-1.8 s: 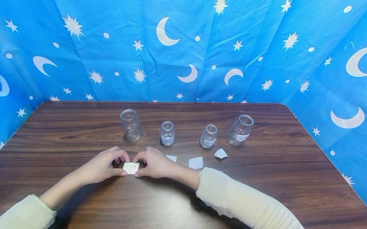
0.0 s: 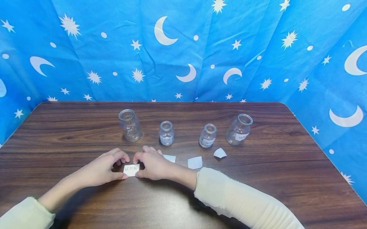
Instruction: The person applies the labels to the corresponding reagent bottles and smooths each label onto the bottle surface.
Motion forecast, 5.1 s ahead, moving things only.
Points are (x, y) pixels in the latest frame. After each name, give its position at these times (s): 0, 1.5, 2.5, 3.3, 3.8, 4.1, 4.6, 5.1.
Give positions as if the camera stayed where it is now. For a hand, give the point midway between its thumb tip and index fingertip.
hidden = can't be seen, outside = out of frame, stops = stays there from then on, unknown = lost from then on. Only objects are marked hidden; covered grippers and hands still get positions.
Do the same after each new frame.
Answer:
white handwritten label: (131, 170) (138, 147) (141, 151) (142, 153) (148, 151) (149, 149) (144, 148) (143, 146)
left hand: (132, 170) (133, 151) (141, 158) (142, 158) (126, 163) (120, 168) (138, 150) (143, 146)
right hand: (139, 171) (148, 149) (146, 152) (148, 154) (160, 148) (161, 148) (156, 146) (147, 149)

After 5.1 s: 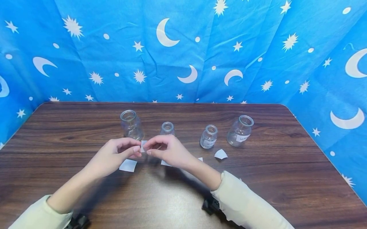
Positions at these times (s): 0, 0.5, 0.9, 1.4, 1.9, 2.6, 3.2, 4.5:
white handwritten label: (144, 146) (142, 145) (142, 144) (141, 143) (134, 141) (131, 138) stops
left hand: (144, 147) (140, 146) (139, 144) (137, 144) (130, 142) (127, 139) (127, 137) (126, 129)
right hand: (149, 150) (151, 146) (151, 146) (151, 146) (144, 143) (141, 140) (141, 136) (141, 128)

